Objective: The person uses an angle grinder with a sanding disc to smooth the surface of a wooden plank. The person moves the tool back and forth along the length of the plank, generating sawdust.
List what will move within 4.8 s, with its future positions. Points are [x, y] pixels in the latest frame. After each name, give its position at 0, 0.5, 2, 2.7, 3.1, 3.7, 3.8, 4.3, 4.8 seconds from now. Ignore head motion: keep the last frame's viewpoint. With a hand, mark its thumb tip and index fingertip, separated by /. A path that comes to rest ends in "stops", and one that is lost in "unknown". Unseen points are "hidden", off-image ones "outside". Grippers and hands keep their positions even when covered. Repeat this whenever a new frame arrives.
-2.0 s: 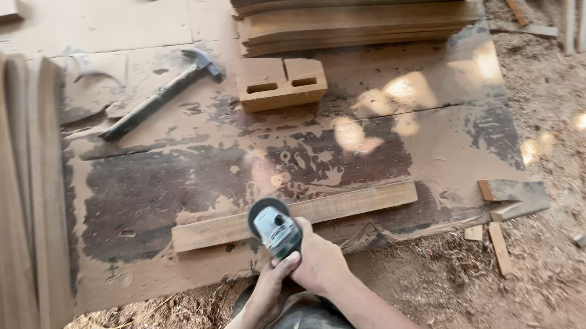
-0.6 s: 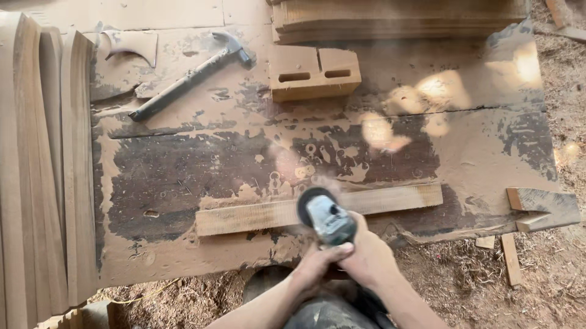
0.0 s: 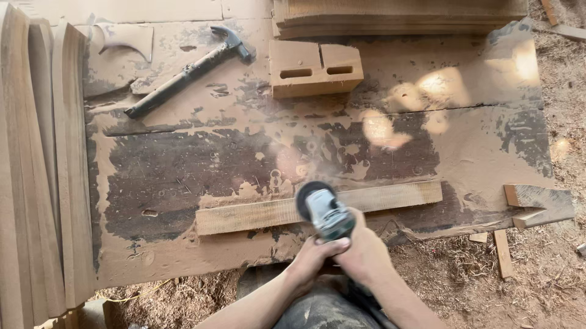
angle grinder with sanding disc: [333, 221] [354, 236] [430, 248] [439, 238] [438, 238] [392, 244] [383, 247] [322, 249] [352, 247]
left hand: [345, 244]/[348, 236] [369, 259]/[372, 252] [443, 271]/[430, 263] [442, 258]/[432, 254] [442, 258]/[433, 259] [399, 264]/[392, 267] [389, 266]/[383, 268] [330, 270]/[325, 255] [364, 268]/[364, 262]
right hand: [326, 244]/[351, 210] [353, 259]/[371, 225] [431, 264]/[448, 245] [441, 253]/[455, 240] [437, 252]/[453, 241] [391, 262]/[409, 241] [382, 265]/[400, 241] [325, 269]/[341, 236] [355, 267]/[371, 233]

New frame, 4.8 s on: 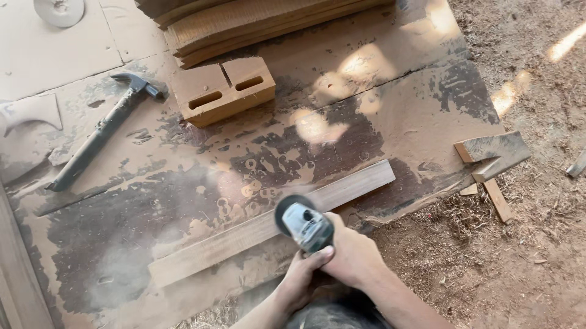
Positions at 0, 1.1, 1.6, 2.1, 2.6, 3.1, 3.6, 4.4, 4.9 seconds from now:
angle grinder with sanding disc: [313, 232] [374, 202] [394, 195] [411, 201] [379, 203] [405, 205] [397, 200] [304, 223] [273, 238]
left hand: [328, 249]/[334, 242] [391, 217]/[387, 214] [411, 208]/[406, 209] [426, 220]/[422, 221] [394, 220]/[389, 214] [418, 224]/[415, 223] [409, 217]/[405, 215] [317, 238]/[322, 233] [287, 252]/[296, 242]
right hand: [316, 253]/[328, 213] [375, 222]/[386, 189] [394, 213]/[407, 184] [407, 221]/[423, 195] [382, 220]/[396, 193] [401, 224]/[419, 200] [393, 218]/[410, 195] [302, 247]/[319, 209] [275, 261]/[292, 222]

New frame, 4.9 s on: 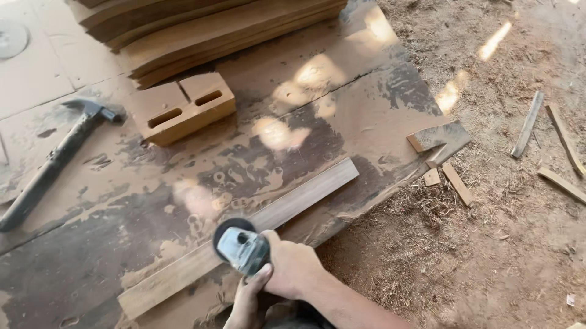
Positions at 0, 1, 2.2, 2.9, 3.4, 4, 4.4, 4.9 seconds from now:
angle grinder with sanding disc: [250, 255] [377, 198] [257, 187] [147, 324] [155, 309] [197, 279] [217, 267] [241, 254]
left hand: [266, 267]/[275, 256] [391, 212]/[388, 215] [304, 256]/[290, 233] outside/[173, 304] [161, 319]/[189, 291] [208, 289]/[227, 266] [230, 278]/[240, 254] [256, 265]/[266, 246]
right hand: [254, 277]/[268, 236] [377, 214]/[389, 190] [261, 213]/[255, 174] outside/[143, 284] outside/[144, 275] [202, 315]/[186, 245] [230, 301]/[209, 234] [256, 288]/[234, 221]

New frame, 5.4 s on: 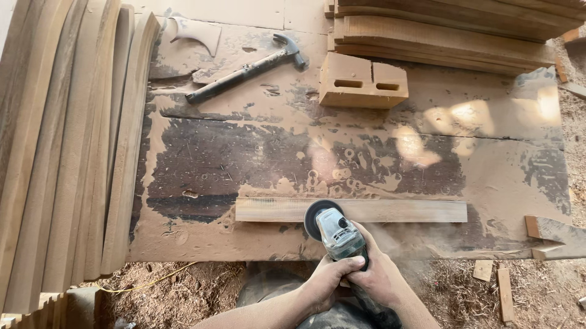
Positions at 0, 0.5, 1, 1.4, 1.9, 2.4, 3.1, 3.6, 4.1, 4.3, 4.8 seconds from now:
angle grinder with sanding disc: [345, 244] [360, 247] [397, 253] [344, 235] [252, 232] [276, 235] [304, 236] [335, 237] [358, 243] [363, 244] [375, 247]
left hand: [359, 260]/[357, 251] [374, 264]/[372, 257] [412, 271]/[407, 264] [354, 252]/[354, 244] [260, 239]/[278, 234] [284, 243]/[300, 239] [313, 249]/[320, 243] [346, 253]/[349, 244] [369, 258]/[368, 250] [375, 259]/[373, 252] [389, 262]/[383, 255]
right hand: [348, 273]/[355, 220] [360, 275]/[370, 227] [401, 275]/[408, 245] [347, 260]/[354, 225] [252, 258]/[265, 202] [274, 262]/[285, 206] [305, 268]/[314, 213] [337, 268]/[345, 214] [360, 274]/[369, 221] [365, 274]/[374, 223] [377, 277]/[384, 224]

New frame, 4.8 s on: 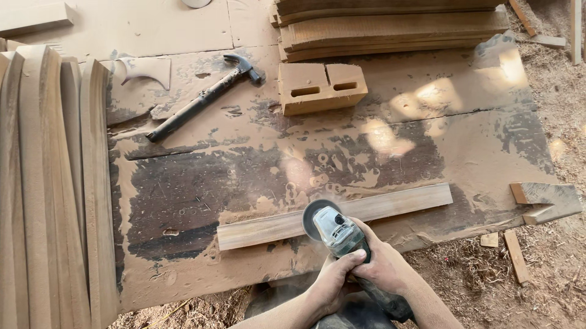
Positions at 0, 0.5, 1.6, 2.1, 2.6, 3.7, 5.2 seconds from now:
angle grinder with sanding disc: [346, 240] [369, 242] [279, 234] [215, 257] [277, 244] [390, 238] [292, 238]
left hand: [359, 253]/[358, 245] [384, 255]/[379, 247] [287, 250]/[290, 236] [222, 266]/[241, 257] [285, 258]/[297, 248] [404, 246]/[398, 245] [301, 251]/[309, 242]
right hand: [350, 270]/[351, 216] [372, 268]/[374, 221] [283, 259]/[289, 214] [214, 287]/[230, 226] [278, 276]/[286, 216] [390, 251]/[394, 232] [294, 270]/[301, 215]

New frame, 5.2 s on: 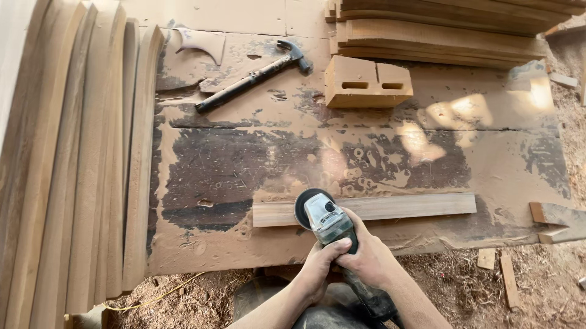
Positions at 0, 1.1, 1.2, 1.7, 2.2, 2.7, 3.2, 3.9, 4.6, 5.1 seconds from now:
angle grinder with sanding disc: [334, 228] [376, 229] [345, 230] [246, 263] [296, 236] [298, 242] [296, 229] [359, 246] [471, 246] [526, 272]
left hand: [344, 241]/[346, 235] [390, 246]/[385, 242] [356, 246]/[354, 236] [262, 273]/[267, 253] [308, 255]/[314, 240] [308, 258]/[317, 247] [308, 243]/[316, 233] [368, 261]/[367, 255] [474, 256]/[469, 260] [522, 274]/[505, 264]
right hand: [337, 258]/[344, 207] [379, 254]/[383, 226] [347, 255]/[348, 219] [254, 292]/[257, 227] [300, 266]/[309, 208] [299, 273]/[304, 212] [306, 258]/[311, 205] [366, 272]/[372, 224] [479, 263]/[483, 230] [524, 274]/[523, 258]

